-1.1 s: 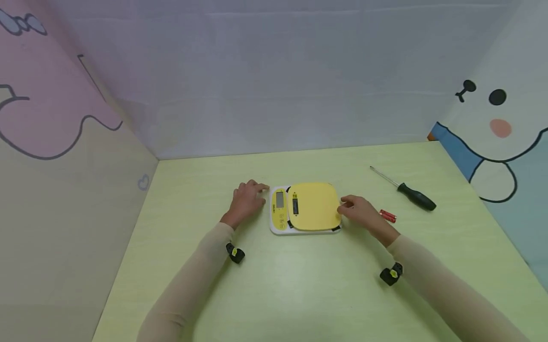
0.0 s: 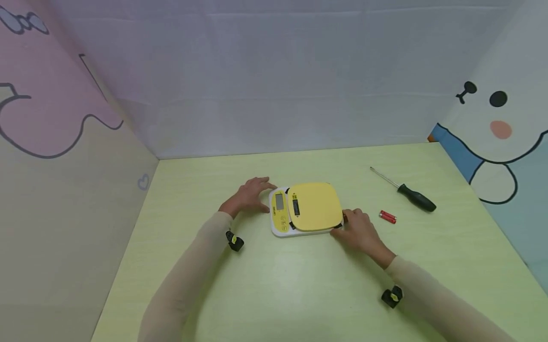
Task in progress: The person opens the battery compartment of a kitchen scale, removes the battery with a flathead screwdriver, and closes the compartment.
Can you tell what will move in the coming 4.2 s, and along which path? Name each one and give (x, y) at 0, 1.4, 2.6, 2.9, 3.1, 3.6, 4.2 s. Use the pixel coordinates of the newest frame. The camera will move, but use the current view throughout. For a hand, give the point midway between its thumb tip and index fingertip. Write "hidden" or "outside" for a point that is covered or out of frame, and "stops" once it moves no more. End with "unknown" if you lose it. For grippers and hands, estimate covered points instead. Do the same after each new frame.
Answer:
left hand: (272, 200) (276, 238) (278, 208) (278, 209) (278, 209) (277, 213) unknown
right hand: (336, 223) (333, 201) (331, 226) (331, 224) (331, 220) (330, 210) (328, 206)

